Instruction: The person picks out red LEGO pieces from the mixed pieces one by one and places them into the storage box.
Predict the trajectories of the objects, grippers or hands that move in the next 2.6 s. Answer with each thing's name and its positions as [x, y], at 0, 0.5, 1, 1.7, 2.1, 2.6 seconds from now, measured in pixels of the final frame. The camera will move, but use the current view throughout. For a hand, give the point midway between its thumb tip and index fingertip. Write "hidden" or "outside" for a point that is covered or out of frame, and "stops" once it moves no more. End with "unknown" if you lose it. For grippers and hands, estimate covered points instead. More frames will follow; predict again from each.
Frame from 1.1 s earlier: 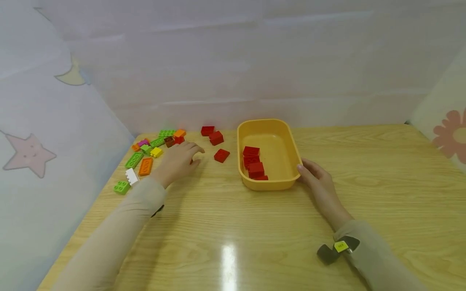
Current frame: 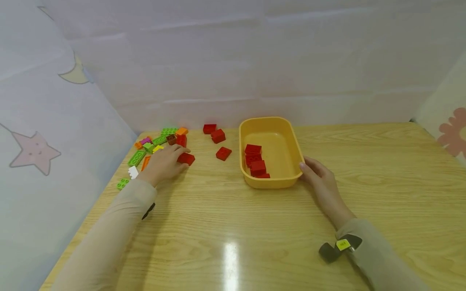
long red LEGO brick: [186, 158] [187, 160] [187, 161] [193, 154] [205, 144] [224, 130]
left hand: [192, 159] [194, 161] [197, 162] [204, 156] [216, 146] [235, 132]

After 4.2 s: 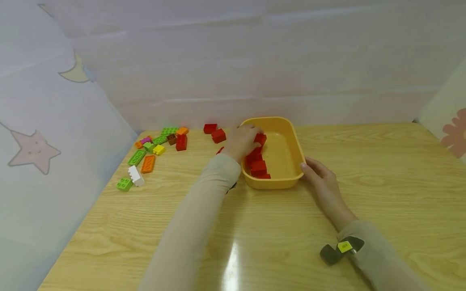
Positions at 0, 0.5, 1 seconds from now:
left hand: [266, 139] [265, 136] [255, 124]

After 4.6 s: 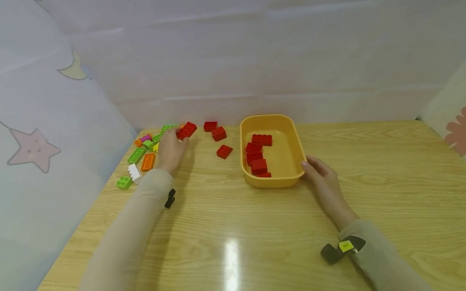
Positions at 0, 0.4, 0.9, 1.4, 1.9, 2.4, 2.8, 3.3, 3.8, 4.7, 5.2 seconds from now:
long red LEGO brick: [186, 131] [193, 128] [213, 129] [235, 132] [259, 135] [277, 148] [286, 156] [287, 163] [280, 170] stops
left hand: [188, 132] [196, 130] [215, 132] [237, 134] [261, 139] [279, 149] [289, 158] [290, 163] [292, 165] [271, 138] [239, 130]

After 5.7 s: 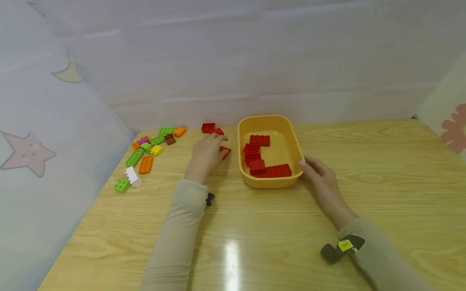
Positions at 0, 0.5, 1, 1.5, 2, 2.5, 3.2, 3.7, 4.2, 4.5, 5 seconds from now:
flat square red LEGO piece: [224, 153] [224, 152] [224, 153] [224, 150] [222, 142] [233, 134] [269, 150] [276, 158] [274, 160] stops
left hand: [233, 145] [230, 153] [228, 155] [228, 151] [228, 144] [239, 135] [274, 153] [282, 160] [281, 161] [282, 158] [276, 141]

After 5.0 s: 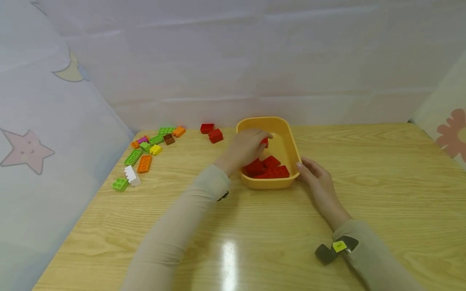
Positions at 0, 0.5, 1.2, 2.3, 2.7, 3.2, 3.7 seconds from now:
left hand: [274, 142] [253, 127] [223, 129] [224, 136] [223, 140] [222, 138] [224, 136]

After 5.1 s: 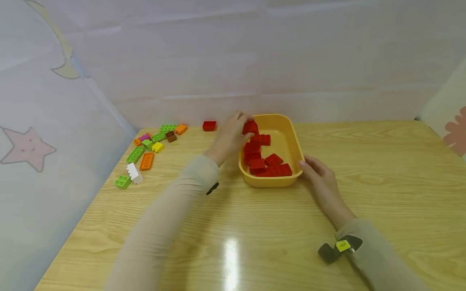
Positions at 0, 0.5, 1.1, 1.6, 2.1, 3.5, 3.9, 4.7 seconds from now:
square red LEGO brick: hidden [266, 136] [269, 143] [271, 147] stops

